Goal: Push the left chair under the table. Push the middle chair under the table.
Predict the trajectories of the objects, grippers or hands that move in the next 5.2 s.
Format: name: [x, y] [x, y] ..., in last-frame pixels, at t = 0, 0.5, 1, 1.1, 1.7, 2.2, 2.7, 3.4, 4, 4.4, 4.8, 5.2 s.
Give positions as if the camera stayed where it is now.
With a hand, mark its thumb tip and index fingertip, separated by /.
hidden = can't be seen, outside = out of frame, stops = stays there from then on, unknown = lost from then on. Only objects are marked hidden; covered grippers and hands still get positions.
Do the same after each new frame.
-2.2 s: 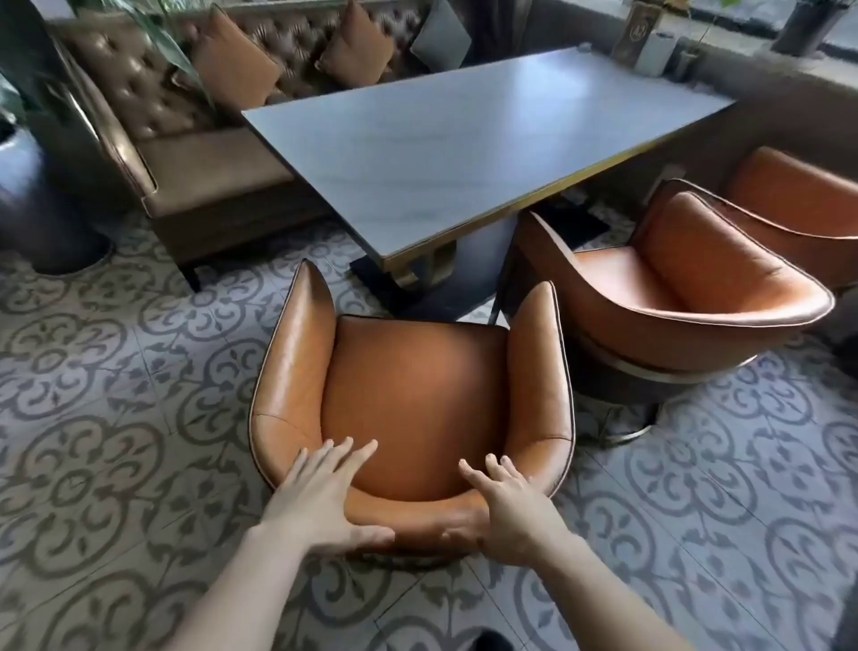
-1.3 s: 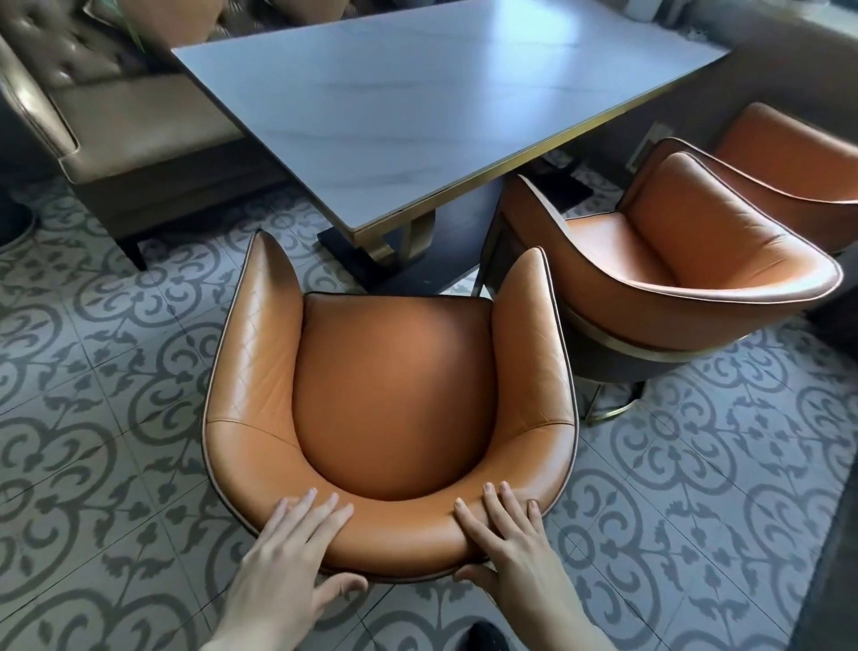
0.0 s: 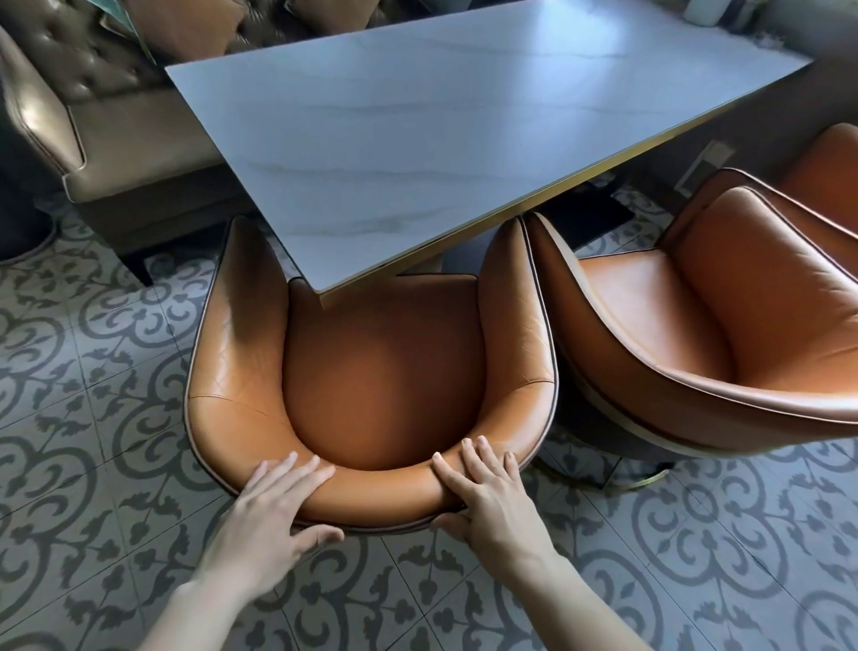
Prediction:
orange leather tub chair: [375, 380] [371, 384] [400, 371] [400, 371] [400, 371] [400, 371] [400, 371] [400, 371] [400, 371] [400, 371] [400, 371] hidden
orange leather tub chair: [690, 329] [690, 329] [690, 329] [690, 329] [690, 329] [690, 329] [704, 336] [669, 335] [644, 300] [627, 289] stops
left hand: [342, 531]/[334, 465] [357, 517]/[338, 456] [718, 477]/[658, 404] [830, 483]/[758, 399] outside outside outside outside/[840, 388] [828, 353]/[806, 316] [820, 319]/[799, 287] outside/[853, 234] outside
right hand: [433, 522]/[434, 455] [451, 514]/[459, 464] [845, 506]/[849, 435] outside outside outside outside outside outside/[837, 296] [848, 308]/[821, 280] outside outside

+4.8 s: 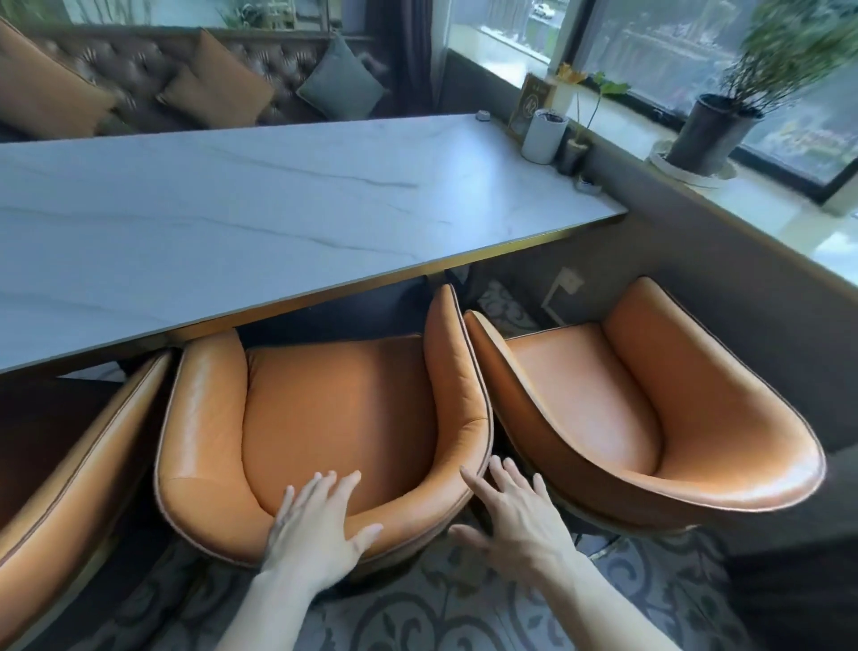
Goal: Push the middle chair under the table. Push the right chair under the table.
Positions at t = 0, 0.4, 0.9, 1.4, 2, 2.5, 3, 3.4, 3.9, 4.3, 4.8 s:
orange leather tub chair: [623, 416] [623, 416] [623, 416] [623, 416] [623, 416] [632, 417] [612, 393] [600, 363] [581, 336] [571, 320] [574, 317]
left hand: [380, 517]/[356, 462] [620, 469]/[584, 400] [838, 496]/[794, 415] [789, 438]/[746, 381] [816, 506]/[751, 451] [758, 536]/[736, 488] [731, 510]/[707, 459] [709, 452]/[686, 411] [680, 395]/[661, 364] [658, 363]/[643, 336] [690, 353]/[669, 325]
right hand: [449, 523]/[463, 457] [668, 487]/[683, 419] outside [845, 467]/[831, 418] [841, 521]/[779, 461] [817, 504]/[779, 475] [781, 489]/[744, 439] [744, 403]/[717, 387] [709, 366]/[688, 342] [688, 337]/[669, 314] [688, 333]/[671, 313]

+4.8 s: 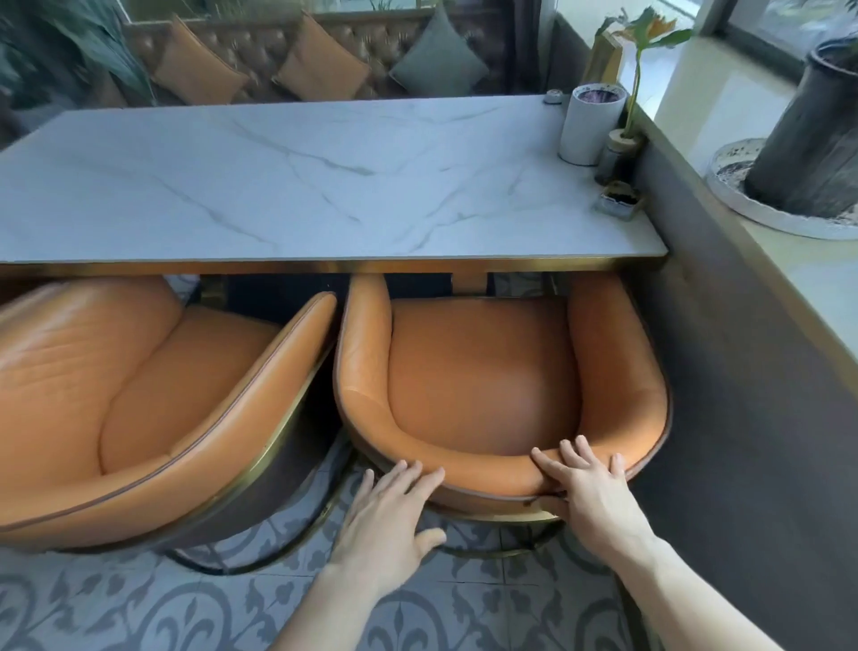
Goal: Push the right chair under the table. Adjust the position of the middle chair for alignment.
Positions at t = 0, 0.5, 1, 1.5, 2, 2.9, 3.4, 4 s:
orange leather tub chair: [161, 409] [161, 409] [161, 409] [161, 409] [156, 410] [178, 420] [199, 423] [227, 393]
left hand: [443, 519]/[440, 452] [66, 561]/[71, 469] outside outside outside outside outside outside
right hand: [534, 487]/[534, 438] [238, 557]/[292, 461] outside outside outside outside outside/[23, 499] [61, 479]/[90, 431]

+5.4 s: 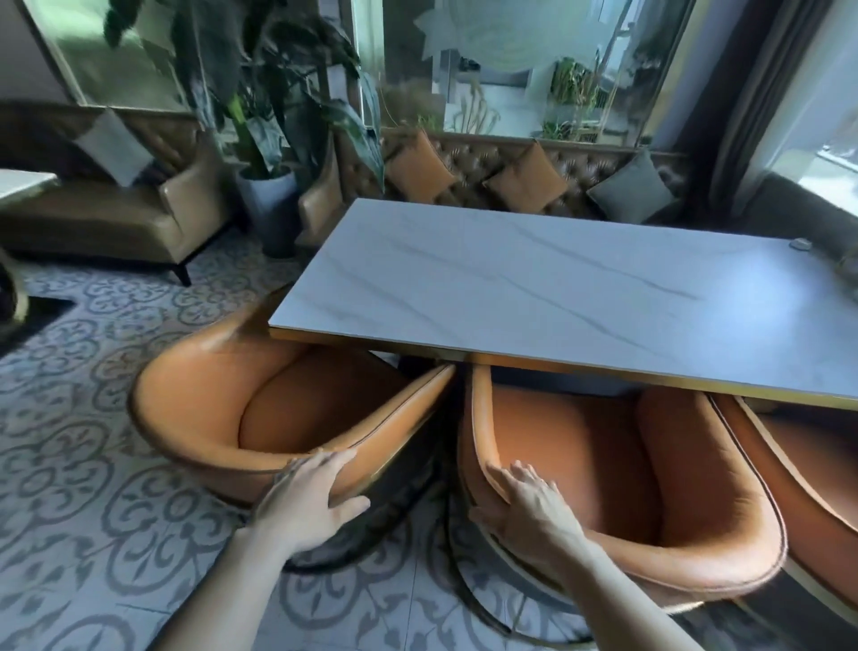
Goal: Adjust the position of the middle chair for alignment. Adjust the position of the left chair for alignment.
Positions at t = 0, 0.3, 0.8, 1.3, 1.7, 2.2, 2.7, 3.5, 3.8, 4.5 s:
orange leather tub chair: [288, 409] [288, 409] [288, 409] [288, 409] [298, 418] [293, 429] [307, 450] [316, 450] stops
left hand: [370, 492]/[356, 439] [230, 445]/[223, 399] [104, 417]/[102, 373] [122, 402]/[162, 355] [132, 406]/[172, 379] [124, 439]/[157, 421] [163, 500]/[193, 460] [199, 507]/[224, 461] [188, 505]/[222, 465] [213, 502]/[232, 463]
right hand: [474, 507]/[489, 456] [328, 450]/[353, 408] [189, 424]/[222, 400] [140, 432]/[201, 417] [151, 448]/[206, 423] [159, 480]/[204, 448] [205, 521]/[251, 489] [245, 526]/[283, 486] [257, 537]/[281, 482] [281, 526]/[295, 473]

